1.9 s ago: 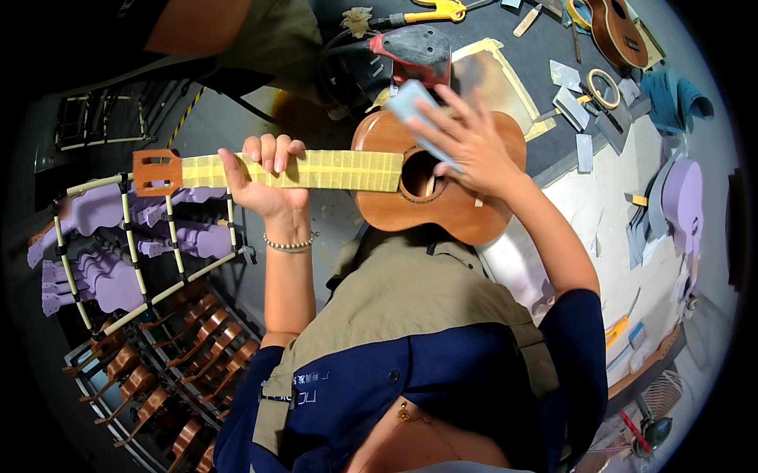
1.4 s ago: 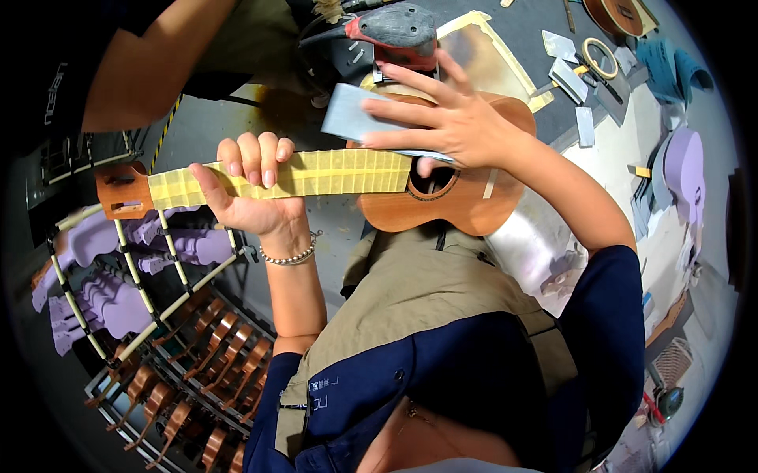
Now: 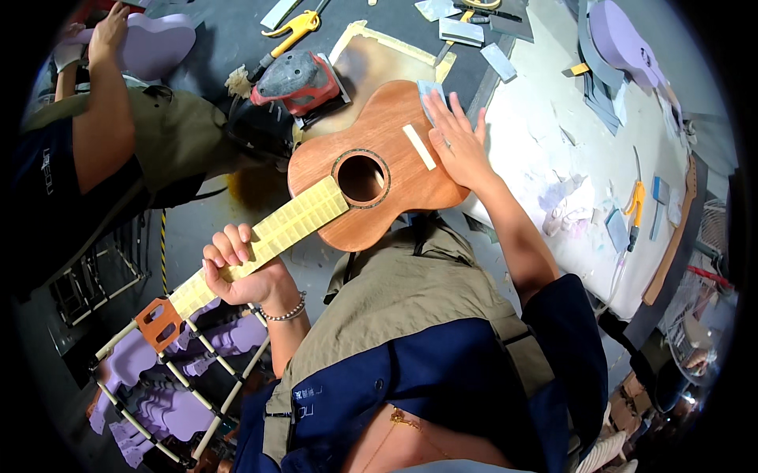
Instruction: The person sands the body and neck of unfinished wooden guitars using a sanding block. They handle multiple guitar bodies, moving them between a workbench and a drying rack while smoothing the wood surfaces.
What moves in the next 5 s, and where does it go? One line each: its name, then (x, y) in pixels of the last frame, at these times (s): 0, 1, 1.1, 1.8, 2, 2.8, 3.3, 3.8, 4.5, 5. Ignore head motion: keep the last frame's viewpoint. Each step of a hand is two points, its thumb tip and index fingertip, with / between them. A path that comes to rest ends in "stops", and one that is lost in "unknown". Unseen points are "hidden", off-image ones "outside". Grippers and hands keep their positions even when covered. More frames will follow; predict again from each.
unfinished wooden guitar with taped fretboard: (343, 189) (344, 187) (345, 184) (347, 191) (352, 191) (341, 184) (339, 187) (347, 192) (346, 187) (436, 333)
light blue sanding block: (435, 104) (381, 130) (415, 96) (461, 168) (390, 166) (422, 195) (368, 219) (340, 246) (430, 179) (492, 138)
left hand: (204, 264)/(223, 269) (197, 249)/(214, 255) (197, 251)/(213, 255) (204, 258)/(223, 262) (207, 255)/(224, 258) (202, 232)/(217, 238) (194, 243)/(213, 244) (199, 268)/(221, 267) (203, 257)/(219, 259) (287, 356)/(350, 301)
right hand: (417, 145)/(414, 108) (415, 146)/(408, 106) (415, 135)/(406, 96) (443, 201)/(455, 164) (390, 208)/(392, 163) (428, 232)/(414, 199) (413, 229)/(379, 231) (398, 237)/(356, 247) (427, 218)/(433, 177) (483, 206)/(490, 159)

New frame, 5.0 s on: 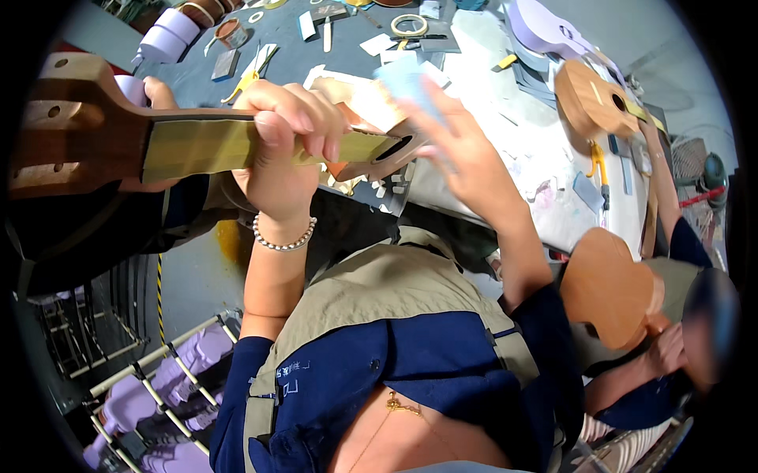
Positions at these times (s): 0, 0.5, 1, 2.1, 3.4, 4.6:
unfinished wooden guitar with taped fretboard: (361, 144) (327, 132) (329, 133) (310, 166) (302, 209) (321, 121)
light blue sanding block: (409, 89) (363, 91) (416, 100) (375, 98) (337, 128) (367, 79)
left hand: (254, 121)/(300, 130) (252, 161)/(282, 166) (194, 223)/(230, 212) (175, 257)/(200, 248) (271, 210)/(277, 199) (254, 109)/(246, 108)
right hand: (423, 147)/(410, 101) (384, 155)/(354, 106) (429, 145)/(419, 92) (384, 141)/(368, 104) (352, 192)/(339, 135) (381, 128)/(374, 83)

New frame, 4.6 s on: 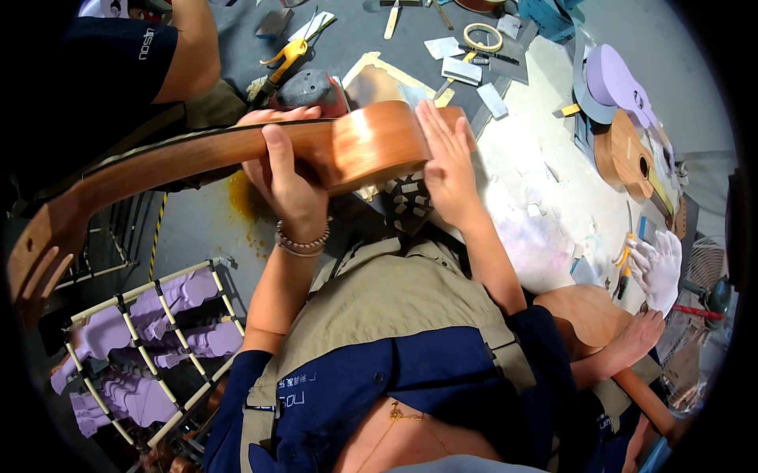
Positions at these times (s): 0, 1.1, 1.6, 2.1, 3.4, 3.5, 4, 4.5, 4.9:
unfinished wooden guitar with taped fretboard: (353, 147) (355, 154) (341, 161) (313, 182) (342, 170) (341, 168) (333, 173) stops
light blue sanding block: (417, 104) (423, 104) (402, 106) (388, 113) (392, 99) (336, 106) (340, 98) (441, 107) (441, 123)
left hand: (279, 119)/(271, 110) (300, 125)/(297, 126) (268, 135)/(262, 147) (219, 174)/(229, 186) (281, 186)/(274, 175) (283, 183)/(276, 172) (274, 186)/(271, 176) (269, 195)/(269, 188) (276, 186)/(274, 180)
right hand: (416, 169)/(423, 107) (395, 189)/(430, 112) (390, 179)/(412, 113) (383, 179)/(398, 114) (375, 146)/(391, 97) (329, 188)/(329, 123) (363, 142)/(359, 96) (421, 132)/(438, 103) (420, 148)/(436, 117)

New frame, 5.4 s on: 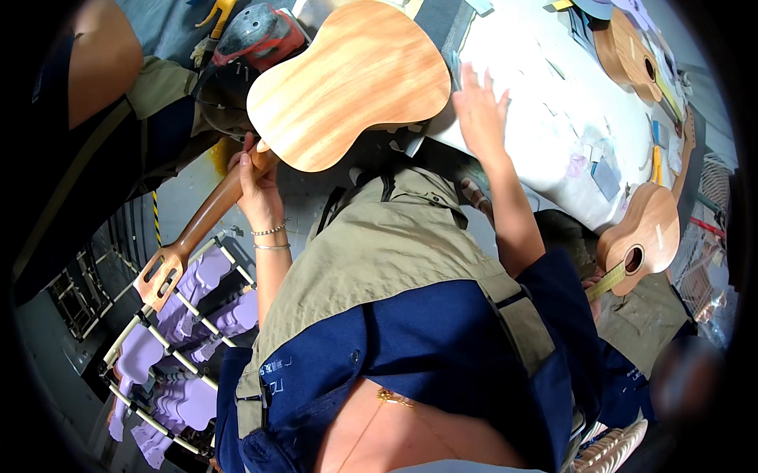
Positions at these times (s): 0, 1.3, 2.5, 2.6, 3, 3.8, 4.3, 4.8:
unfinished wooden guitar with taped fretboard: (306, 116) (307, 113) outside (481, 31) (374, 81) (395, 75) (401, 73) (395, 77)
light blue sanding block: (457, 71) outside (569, 106) (585, 119) (502, 55) (433, 63) (424, 49) (508, 73)
right hand: (443, 100)/(456, 67) (391, 21)/outside (594, 128)/(575, 100) (603, 139)/(589, 112) (501, 88)/(509, 56) (434, 133)/(434, 84) (422, 98)/(426, 57) (492, 102)/(502, 73)

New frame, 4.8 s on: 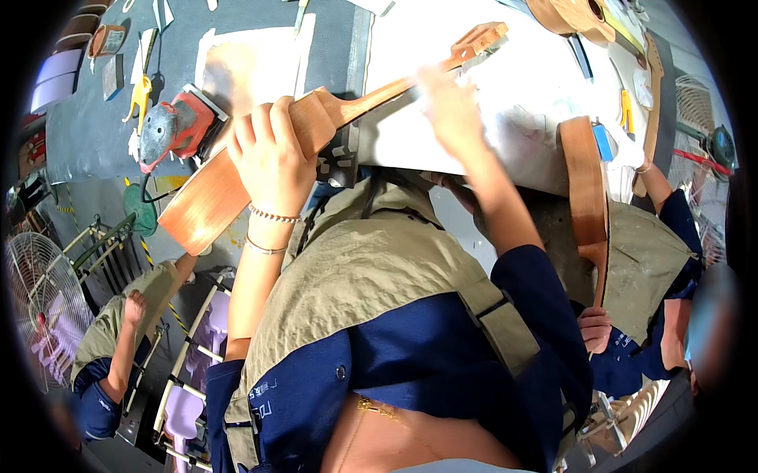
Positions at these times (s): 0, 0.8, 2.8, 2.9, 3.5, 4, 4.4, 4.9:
unfinished wooden guitar with taped fretboard: (302, 130) (305, 107) (320, 141) (322, 136) (312, 134) (327, 95) (328, 90) (333, 85)
light blue sanding block: (429, 69) (530, 25) (405, 91) (372, 95) (417, 70) (371, 79) (482, 59) (381, 62)
left hand: (306, 140)/(289, 98) (302, 132)/(282, 80) (362, 173)/(358, 120) (366, 174)/(357, 121) (324, 122)/(292, 85) (330, 116)/(315, 57) (326, 113)/(314, 55) (326, 104)/(311, 46)
right hand: (420, 105)/(422, 70) (496, 49)/(510, 26) (437, 100)/(449, 67) (428, 105)/(440, 70) (385, 108)/(396, 75) (358, 131)/(360, 90) (438, 82)/(466, 56) (382, 97)/(397, 60)

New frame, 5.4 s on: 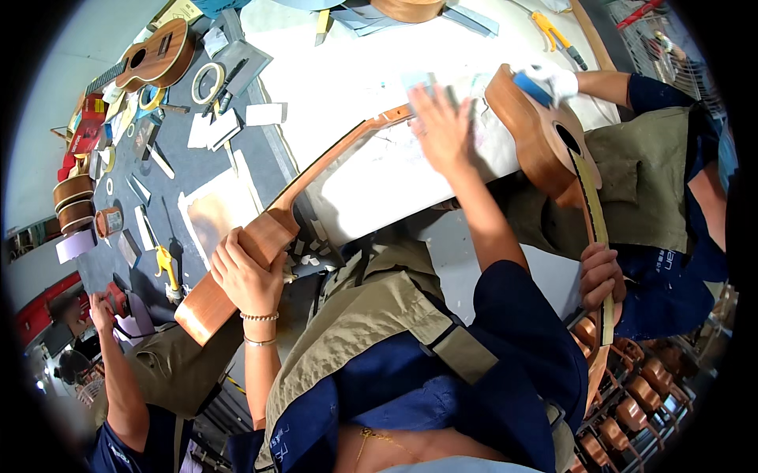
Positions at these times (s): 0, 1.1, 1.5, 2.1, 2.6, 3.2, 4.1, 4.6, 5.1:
unfinished wooden guitar with taped fretboard: (267, 236) (220, 192) (195, 225) (211, 231) (283, 274) (281, 272) (284, 270) (280, 346) (323, 427)
light blue sanding block: (419, 90) outside outside (377, 57) (317, 131) (327, 123) (319, 124) (326, 65) hidden
left hand: (277, 255)/(239, 231) (237, 191)/(228, 189) (213, 215)/(210, 199) (223, 212)/(209, 192) (307, 201)/(297, 176) (307, 201)/(298, 178) (326, 192)/(301, 178) (306, 266)/(278, 254) (310, 421)/(307, 425)
right hand: (411, 121)/(412, 91) (398, 92)/(383, 32) (389, 66)/(369, 9) (381, 73)/(369, 42) (334, 176)/(315, 145) (350, 161)/(332, 133) (339, 160)/(322, 134) (318, 57)/(313, 42) (167, 272)/(172, 270)

